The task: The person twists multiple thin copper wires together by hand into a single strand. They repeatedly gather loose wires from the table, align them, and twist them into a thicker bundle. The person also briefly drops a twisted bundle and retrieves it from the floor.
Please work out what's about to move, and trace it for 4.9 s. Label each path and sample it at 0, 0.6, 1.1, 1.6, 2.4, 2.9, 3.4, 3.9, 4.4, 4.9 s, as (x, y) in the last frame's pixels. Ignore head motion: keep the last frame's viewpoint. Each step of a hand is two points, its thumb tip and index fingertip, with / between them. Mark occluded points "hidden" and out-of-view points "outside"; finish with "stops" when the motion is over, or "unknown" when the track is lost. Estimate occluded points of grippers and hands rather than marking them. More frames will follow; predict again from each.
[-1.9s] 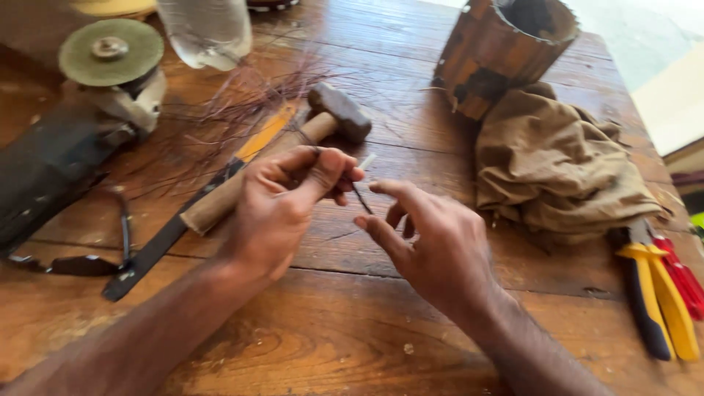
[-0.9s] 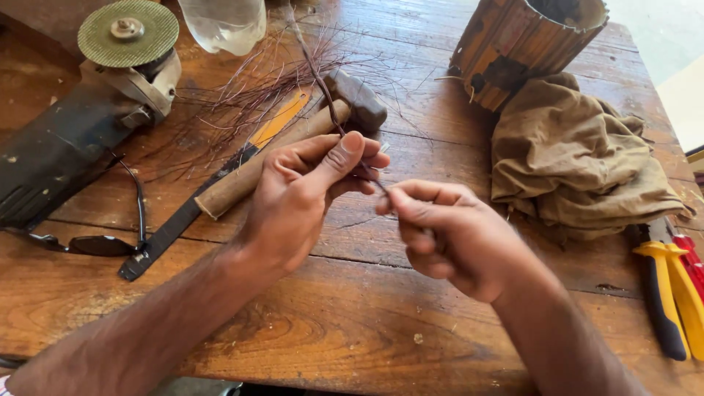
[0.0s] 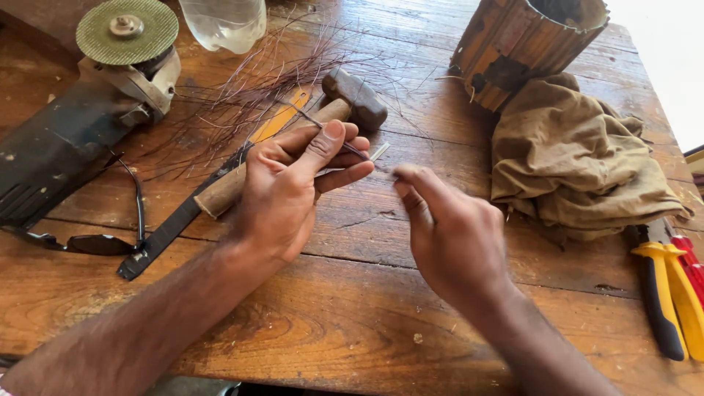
twisted copper wire bundle: (366, 160) (381, 142) (361, 161) (373, 154) (402, 148) (365, 188) (360, 182) (356, 179) (350, 183) (344, 177)
left hand: (331, 132)/(351, 135) (290, 95)/(301, 98) (269, 75)/(282, 71) (285, 91)/(290, 95) (343, 155)/(341, 132) (353, 148)/(352, 140) (340, 131)/(333, 111) (306, 104)/(314, 101) (298, 107)/(305, 104) (289, 111)/(293, 112)
right hand: (398, 191)/(396, 175) (420, 169)/(427, 164) (408, 193)/(389, 214) (405, 192)/(407, 191) (405, 180)/(393, 183) (367, 218)/(358, 222) (369, 221)/(356, 229) (377, 212)/(374, 189) (378, 232)/(364, 181) (387, 229)/(367, 188)

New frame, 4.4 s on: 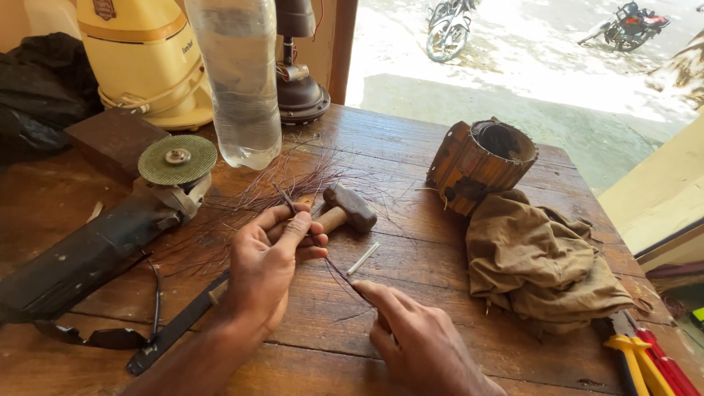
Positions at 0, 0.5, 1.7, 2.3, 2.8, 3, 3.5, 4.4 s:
twisted copper wire bundle: (345, 279) (340, 274) (351, 277) (351, 277) (355, 264) (342, 270) (350, 257) (290, 236)
left hand: (304, 216)/(310, 212) (296, 218)/(299, 219) (302, 224)/(305, 229) (316, 219)/(326, 216) (311, 219)/(317, 216) (311, 220)/(317, 220) (283, 201)/(291, 203) (247, 183)/(251, 187)
right hand: (371, 325)/(358, 278) (379, 322)/(361, 284) (378, 304)/(366, 285) (367, 306)/(364, 293) (383, 287)/(373, 266) (375, 302)/(365, 299) (392, 285)/(390, 278) (382, 285)/(388, 283)

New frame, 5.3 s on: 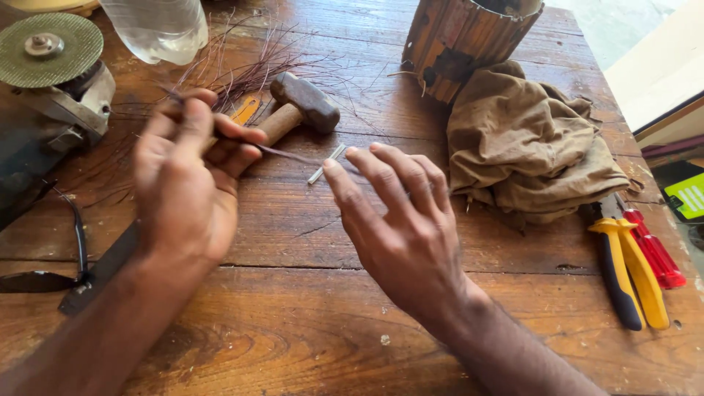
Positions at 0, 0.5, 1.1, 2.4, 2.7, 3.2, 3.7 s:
twisted copper wire bundle: (280, 153) (304, 179) (339, 148) (308, 162) (346, 164) (335, 146) (352, 182)
left hand: (196, 106)/(211, 105) (225, 106)/(246, 115) (180, 84)/(252, 102) (275, 150)/(284, 143) (288, 143)/(288, 148) (257, 125)/(268, 111) (315, 191)/(337, 175)
right hand: (340, 200)/(334, 167) (347, 203)/(343, 204) (392, 153)/(401, 145) (394, 203)/(381, 209) (409, 169)/(402, 178) (378, 186)/(361, 178) (359, 187)/(372, 168)

